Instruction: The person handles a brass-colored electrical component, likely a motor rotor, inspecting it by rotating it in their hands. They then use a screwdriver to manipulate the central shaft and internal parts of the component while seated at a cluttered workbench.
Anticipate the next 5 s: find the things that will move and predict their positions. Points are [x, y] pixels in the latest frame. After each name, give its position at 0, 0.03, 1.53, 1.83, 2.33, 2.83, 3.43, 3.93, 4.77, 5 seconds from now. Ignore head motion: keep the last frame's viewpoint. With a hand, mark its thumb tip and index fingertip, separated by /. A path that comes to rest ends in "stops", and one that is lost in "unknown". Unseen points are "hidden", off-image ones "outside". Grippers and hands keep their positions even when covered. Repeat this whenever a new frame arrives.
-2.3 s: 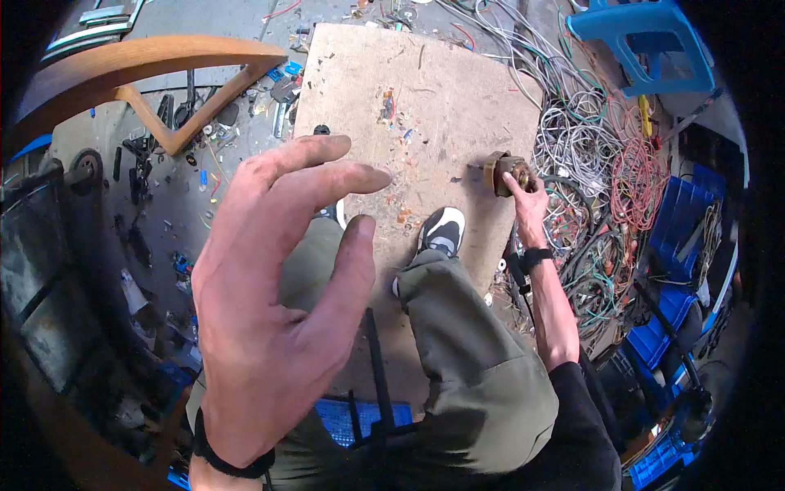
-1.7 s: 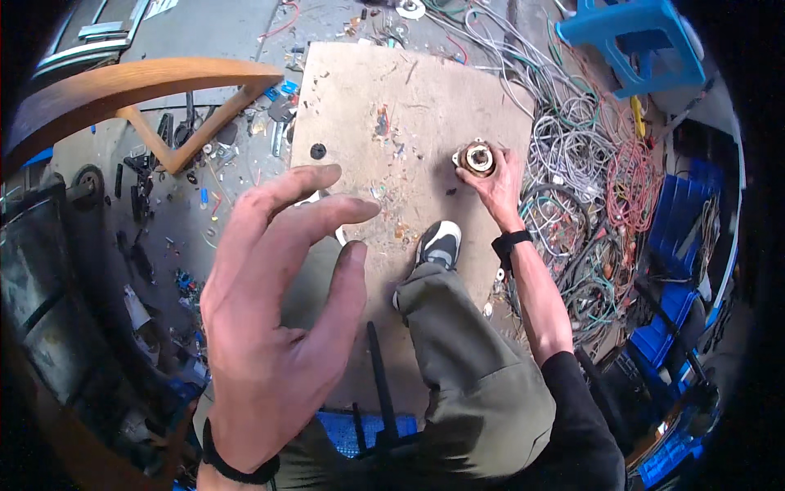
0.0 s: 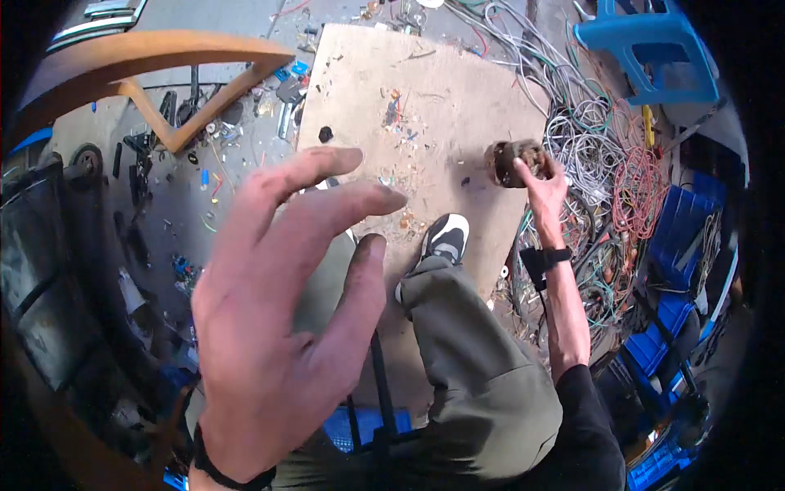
brass-colored electric motor with shaft: [515, 163] [515, 163] [533, 165] [498, 148] [503, 149] [499, 150] [515, 160] [489, 143] [496, 148] [518, 160]
right hand: [512, 160]/[533, 152] [517, 161]/[538, 152] [528, 162]/[551, 151] [481, 157]/[509, 135] [491, 163]/[519, 138] [488, 160]/[514, 131] [512, 153]/[525, 145] [476, 157]/[501, 131] [482, 154]/[510, 135] [507, 167]/[534, 145]

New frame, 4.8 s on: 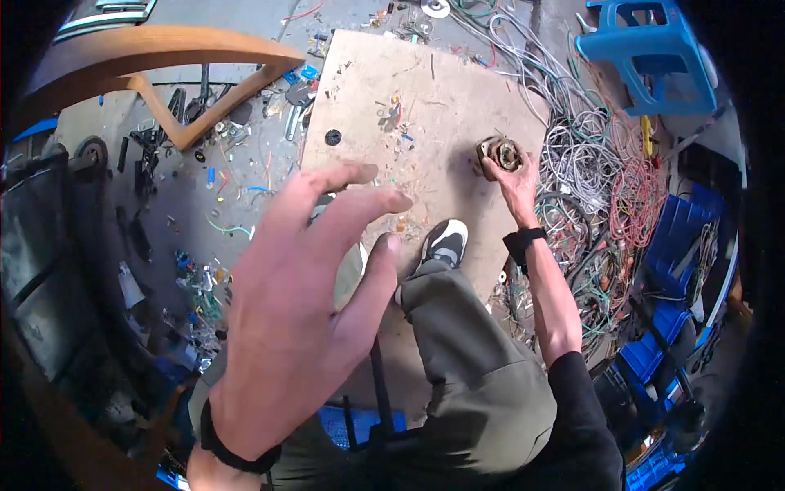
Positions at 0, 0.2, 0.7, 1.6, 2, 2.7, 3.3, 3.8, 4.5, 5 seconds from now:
brass-colored electric motor with shaft: [498, 157] [519, 169] [507, 169] [567, 113] [468, 165] [442, 161] [377, 159] [383, 140] [389, 153] [389, 213]
left hand: [366, 247]/[389, 202] [363, 248]/[388, 203] [368, 247]/[396, 201] [527, 271]/[380, 18] [526, 285]/[433, 32] [537, 263]/[379, 5] [151, 127]/[278, 39] [170, 57]/[327, 26] [144, 85]/[307, 36] [152, 122]/[309, 61]
right hand: [485, 162]/[512, 145] [508, 175]/[534, 154] [505, 170]/[519, 164] [651, 107]/[544, 53] [575, 123]/[438, 87] [572, 110]/[453, 70] [556, 156]/[461, 101] [372, 188]/[492, 95] [392, 241]/[489, 71] [356, 341]/[547, 77]

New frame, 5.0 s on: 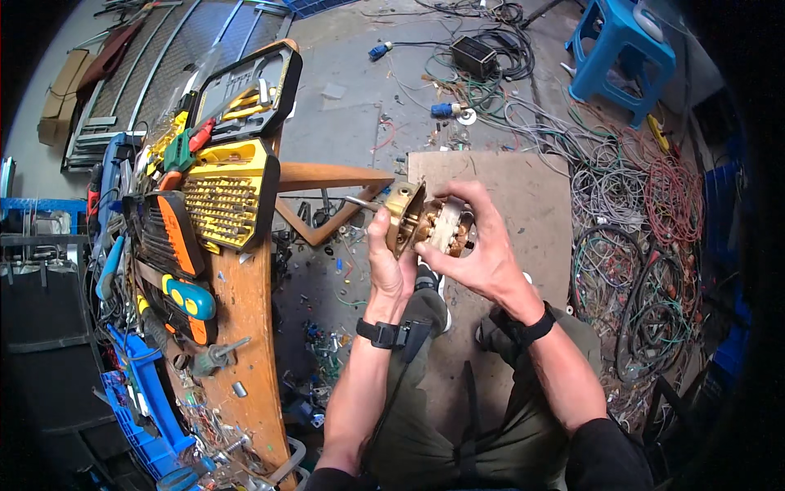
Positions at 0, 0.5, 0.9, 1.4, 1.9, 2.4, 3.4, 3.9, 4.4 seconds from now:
brass-colored electric motor with shaft: [428, 223] [454, 234] [451, 235] [453, 240] [460, 236] [450, 220] [437, 218] [432, 213] [430, 219]
left hand: [374, 208]/[404, 192] [424, 202]/[443, 201] [422, 196]/[444, 196] [426, 195]/[448, 200] [428, 193]/[455, 199] [406, 190]/[433, 189] [388, 190]/[424, 187] [385, 212]/[395, 186] [411, 215]/[399, 198]
right hand: [423, 248]/[441, 187] [460, 238]/[451, 220] [465, 220]/[458, 209] [468, 216]/[459, 218] [475, 204]/[463, 220] [458, 204]/[466, 202] [429, 240]/[458, 186] [426, 254]/[454, 178] [434, 260]/[442, 196]

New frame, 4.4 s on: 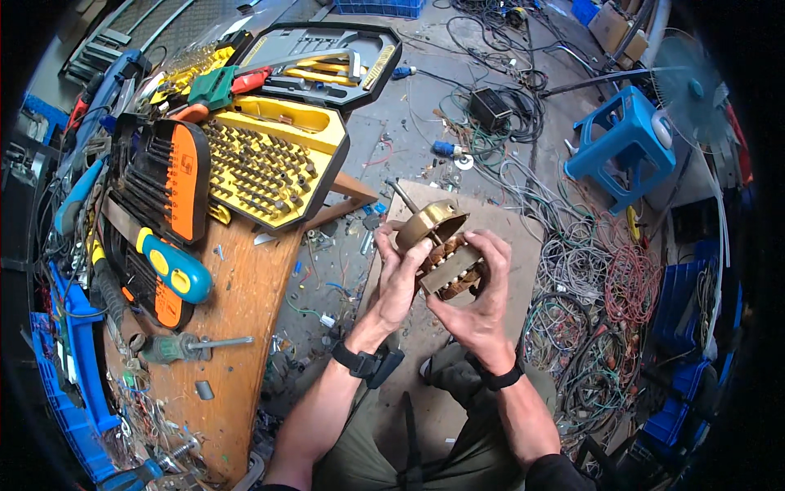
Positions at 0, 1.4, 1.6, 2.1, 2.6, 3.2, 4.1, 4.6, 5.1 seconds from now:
brass-colored electric motor with shaft: [442, 252] [436, 254] [436, 252] [443, 244] [436, 247] [446, 244] [454, 241] [449, 247] [449, 247]
left hand: [424, 243]/[410, 222] [422, 235]/[415, 223] [423, 235]/[418, 223] [426, 235]/[422, 223] [422, 233]/[419, 223] [429, 234]/[427, 223] [421, 231]/[425, 217] [426, 235]/[416, 223] [427, 236]/[413, 224]
right hand: [433, 292]/[469, 235] [430, 292]/[460, 236] [429, 293]/[462, 234] [427, 282]/[474, 222] [425, 287]/[468, 225] [430, 279]/[476, 220] [448, 265]/[480, 219] [475, 245]/[454, 240] [490, 234]/[440, 244]

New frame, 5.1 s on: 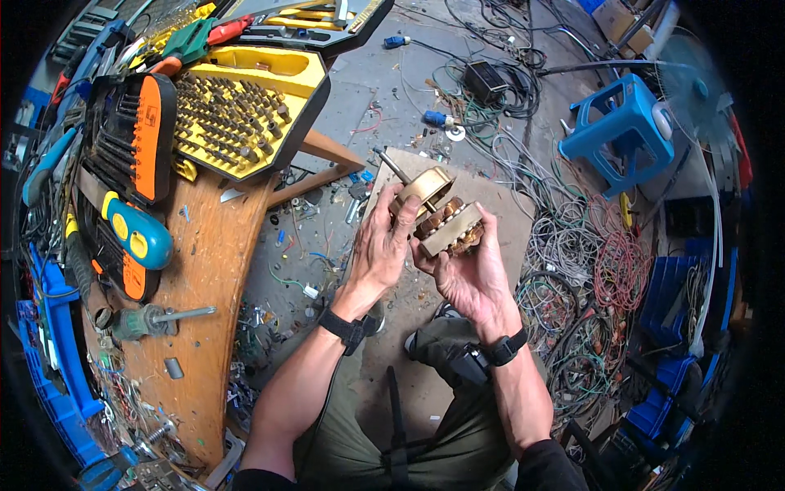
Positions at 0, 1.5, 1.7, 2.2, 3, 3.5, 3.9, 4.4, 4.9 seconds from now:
brass-colored electric motor with shaft: [438, 214] [444, 225] [444, 225] [443, 225] [459, 221] [461, 236] [464, 249] [464, 225] [478, 220]
left hand: [414, 200]/[400, 189] [406, 212]/[422, 184] [440, 268]/[431, 195] [454, 274]/[427, 198] [477, 273]/[448, 189] [493, 296]/[452, 184] [483, 314]/[461, 193] [464, 277]/[439, 199] [454, 272]/[442, 215]
right hand: [482, 202]/[428, 210] [493, 202]/[439, 202] [494, 201]/[443, 198] [500, 212]/[457, 199] [514, 206]/[458, 191] [514, 212]/[457, 199] [513, 212]/[460, 206] [522, 205]/[462, 192] [533, 203]/[472, 185]

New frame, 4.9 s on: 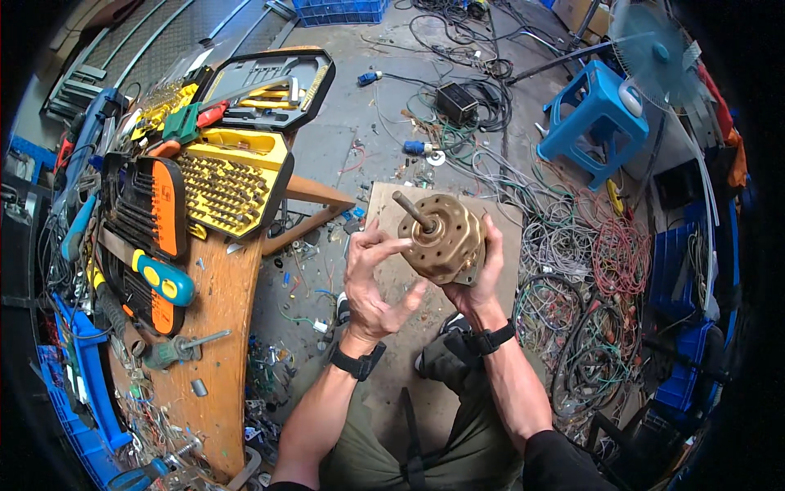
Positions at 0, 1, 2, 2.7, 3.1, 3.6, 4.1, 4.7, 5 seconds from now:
brass-colored electric motor with shaft: [443, 239] [426, 238] [430, 244] [426, 246] [420, 245] [425, 250] [427, 253] [441, 256] [450, 268]
left hand: [426, 287]/[407, 241] [433, 275]/[406, 234] [405, 240]/[396, 220] [407, 244]/[396, 229] [403, 249]/[392, 218] [419, 278]/[401, 236] [435, 295]/[384, 240] [450, 307]/[419, 241] [462, 330]/[413, 248]
right hand: [493, 215]/[438, 209] [474, 216]/[430, 219] [460, 230]/[424, 240] [460, 235]/[414, 248] [459, 231]/[417, 240] [465, 226]/[424, 228] [470, 235]/[433, 229] [483, 232]/[439, 226] [483, 230]/[440, 228]

